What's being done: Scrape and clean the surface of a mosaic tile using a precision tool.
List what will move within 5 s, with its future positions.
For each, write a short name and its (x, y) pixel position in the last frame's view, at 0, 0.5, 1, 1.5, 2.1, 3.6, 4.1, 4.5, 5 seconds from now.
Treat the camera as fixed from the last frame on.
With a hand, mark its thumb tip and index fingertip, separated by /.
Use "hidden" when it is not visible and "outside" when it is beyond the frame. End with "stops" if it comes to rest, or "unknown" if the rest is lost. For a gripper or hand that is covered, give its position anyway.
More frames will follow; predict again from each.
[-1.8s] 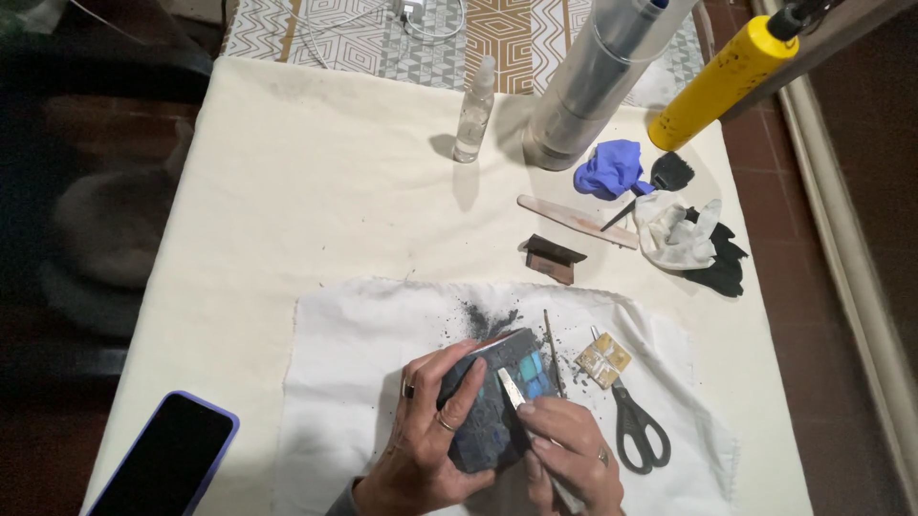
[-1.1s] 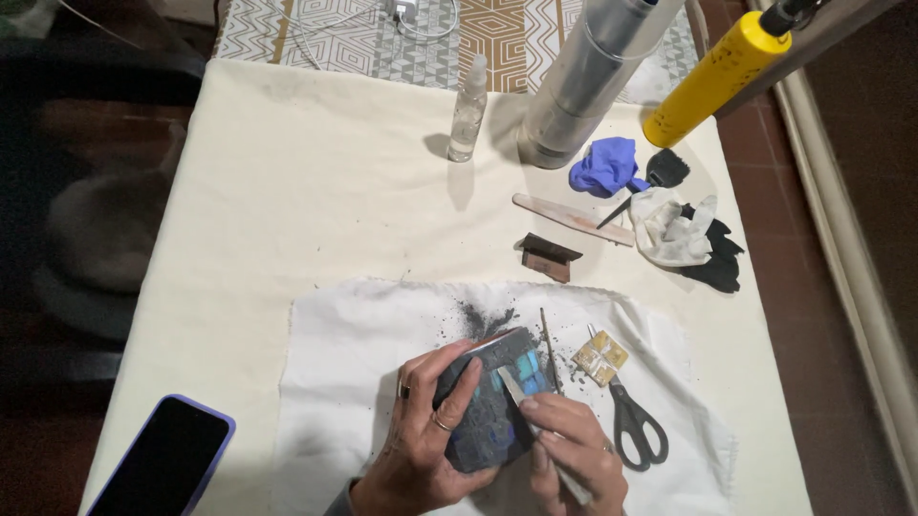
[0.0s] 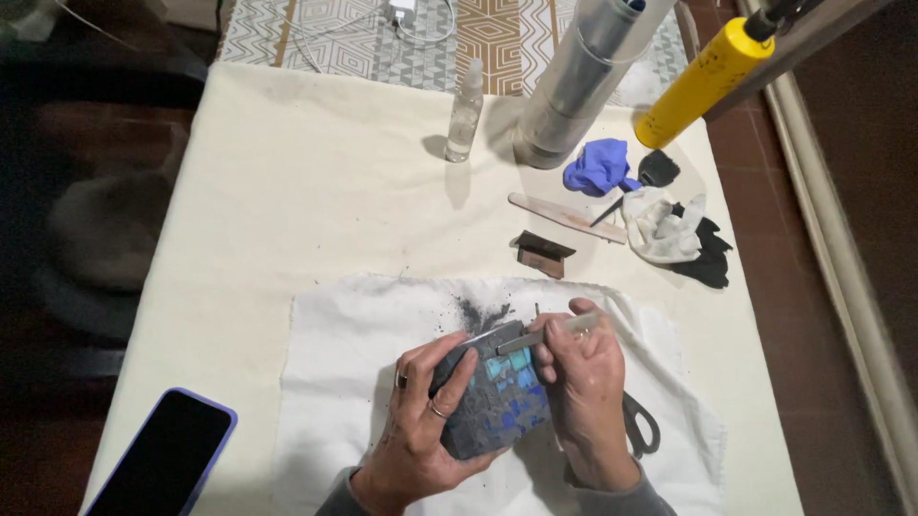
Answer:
flat metal tweezers: (546, 335) (561, 341) (561, 345) (562, 349) (559, 358) (562, 339) stops
right hand: (555, 324)/(574, 299) (567, 327)/(578, 301) (568, 329)/(583, 299) (559, 335)/(584, 309) (559, 342)/(584, 315) (572, 322)/(582, 304) (574, 319)/(583, 306) (584, 320)/(595, 309) (570, 325)/(590, 308)

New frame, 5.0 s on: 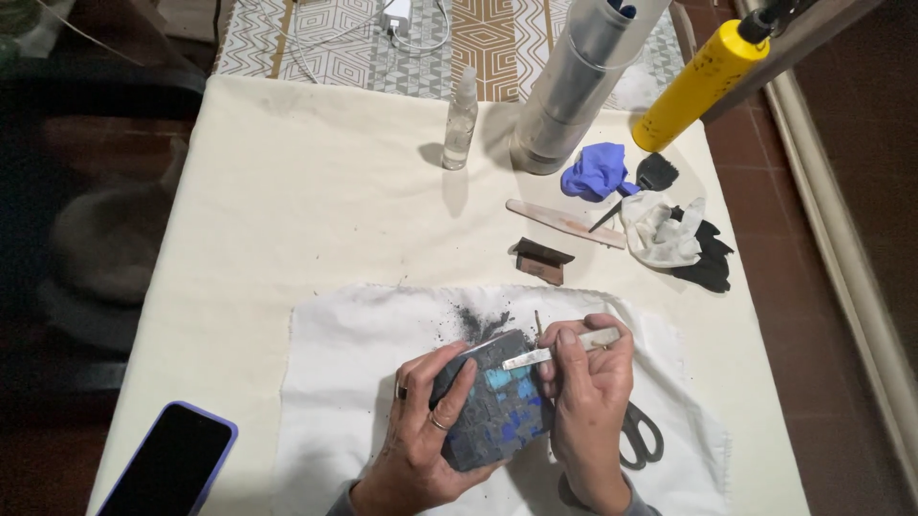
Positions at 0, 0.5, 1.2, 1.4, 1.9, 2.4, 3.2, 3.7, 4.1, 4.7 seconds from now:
right hand: (565, 334)/(586, 316) (542, 341)/(570, 328) (539, 338)/(568, 322) (561, 338)/(586, 329) (545, 339)/(574, 327) (555, 337)/(586, 329) (552, 341)/(582, 334) (575, 345)/(602, 341) (552, 339)/(582, 331) (567, 342)/(593, 341)

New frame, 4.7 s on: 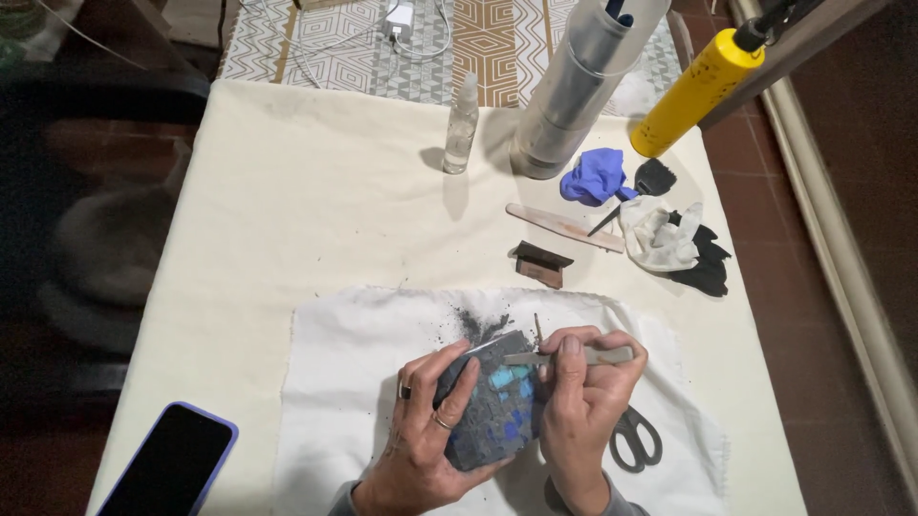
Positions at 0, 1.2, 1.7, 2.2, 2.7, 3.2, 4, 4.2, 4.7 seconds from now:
gray pot with blue mosaic tiles: (491, 401) (491, 401) (492, 401) (502, 395) (479, 387) (507, 398) (496, 398) stops
flat metal tweezers: (568, 357) (552, 355) (557, 355) (602, 337) (656, 333) (589, 352) (548, 329) stops
left hand: (514, 450)/(484, 362) (516, 451)/(485, 361) (515, 449)/(485, 360) (509, 442)/(473, 338) (505, 432)/(544, 345) (512, 448)/(481, 360) (502, 450)/(484, 358) stops
right hand: (568, 342)/(594, 340) (544, 345)/(575, 337) (556, 343)/(584, 339) (617, 325)/(637, 322) (667, 328)/(691, 312) (608, 337)/(604, 318) (555, 306)/(532, 300) stops

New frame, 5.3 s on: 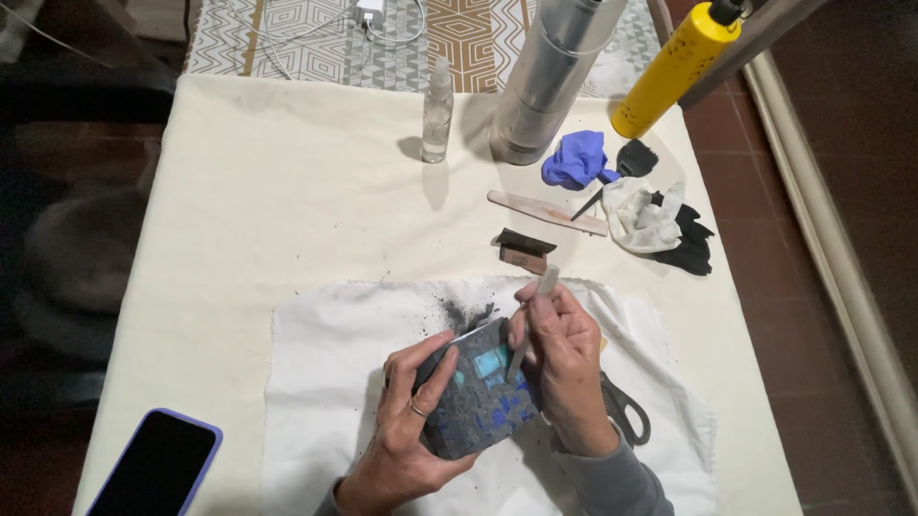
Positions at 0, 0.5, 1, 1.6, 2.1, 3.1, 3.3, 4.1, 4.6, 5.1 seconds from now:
flat metal tweezers: (531, 322) (529, 320) (523, 329) (519, 334) (520, 334) (555, 339) (554, 351) (562, 361) (561, 356) (554, 361)
right hand: (537, 299)/(517, 295) (537, 298)/(525, 281) (519, 316)/(513, 304) (516, 313)/(512, 307) (517, 319)/(512, 312) (564, 319)/(570, 300) (563, 330)/(569, 315) (580, 341)/(584, 330) (575, 334)/(578, 321) (573, 342)/(575, 329)

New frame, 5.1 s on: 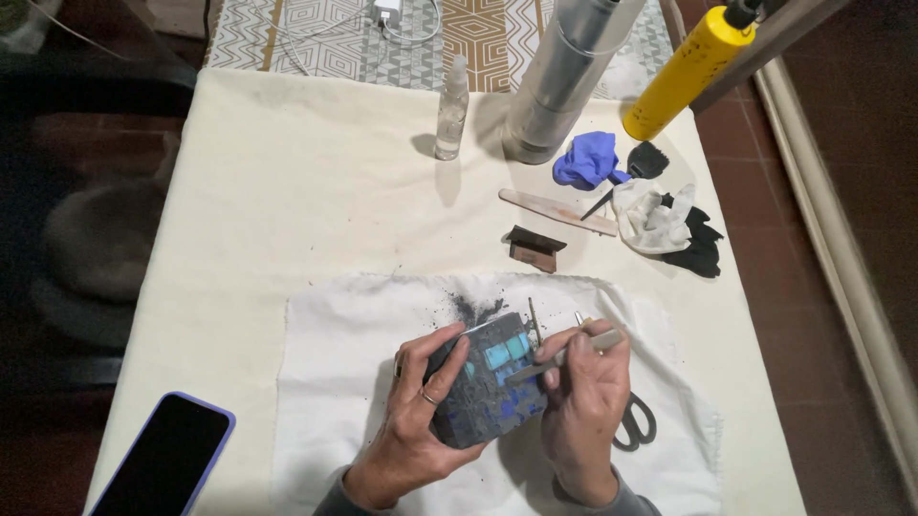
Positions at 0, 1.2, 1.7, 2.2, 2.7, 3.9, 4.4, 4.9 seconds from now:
right hand: (582, 340)/(585, 328) (570, 330)/(577, 314) (565, 323)/(567, 305) (570, 319)/(571, 300) (567, 319)/(568, 304) (591, 327)/(595, 320) (580, 330)/(589, 319) (569, 337)/(583, 324)

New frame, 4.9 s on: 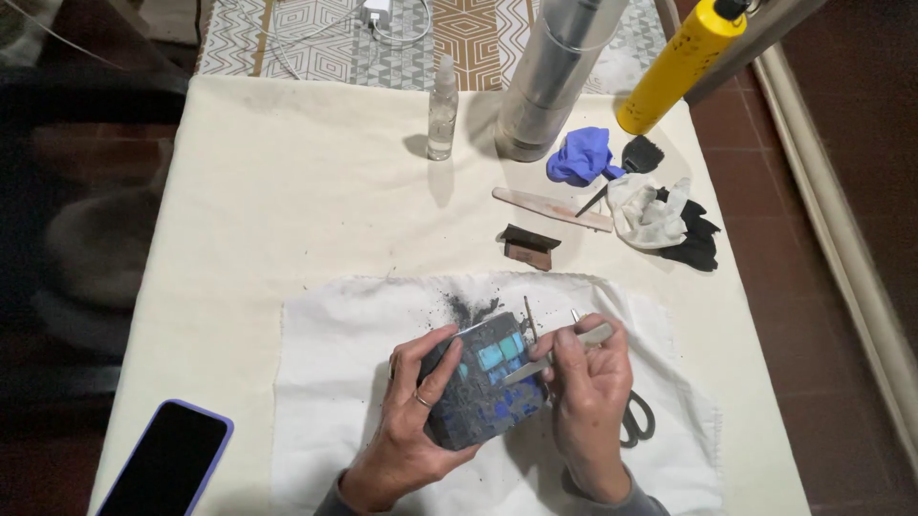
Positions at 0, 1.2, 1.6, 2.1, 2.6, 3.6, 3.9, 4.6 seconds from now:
gray pot with blue mosaic tiles: (480, 381) (479, 384) (481, 384) (481, 383) (481, 383) (479, 379) (449, 371) (494, 374)
flat metal tweezers: (558, 355) (545, 340) (549, 333) (557, 342) (553, 343) (594, 338) (604, 335) (598, 328)
left hand: (490, 434)/(469, 344) (489, 434)/(467, 345) (489, 435)/(469, 344) (491, 434)/(467, 345) (491, 434)/(467, 343) (494, 425)/(455, 324) (487, 405)/(534, 333) (510, 415)/(451, 319)
right hand: (561, 337)/(575, 324) (554, 320)/(567, 307) (562, 310)/(566, 301) (571, 311)/(569, 302) (566, 317)/(564, 308) (611, 318)/(616, 313) (630, 315)/(634, 312) (607, 326)/(602, 302)

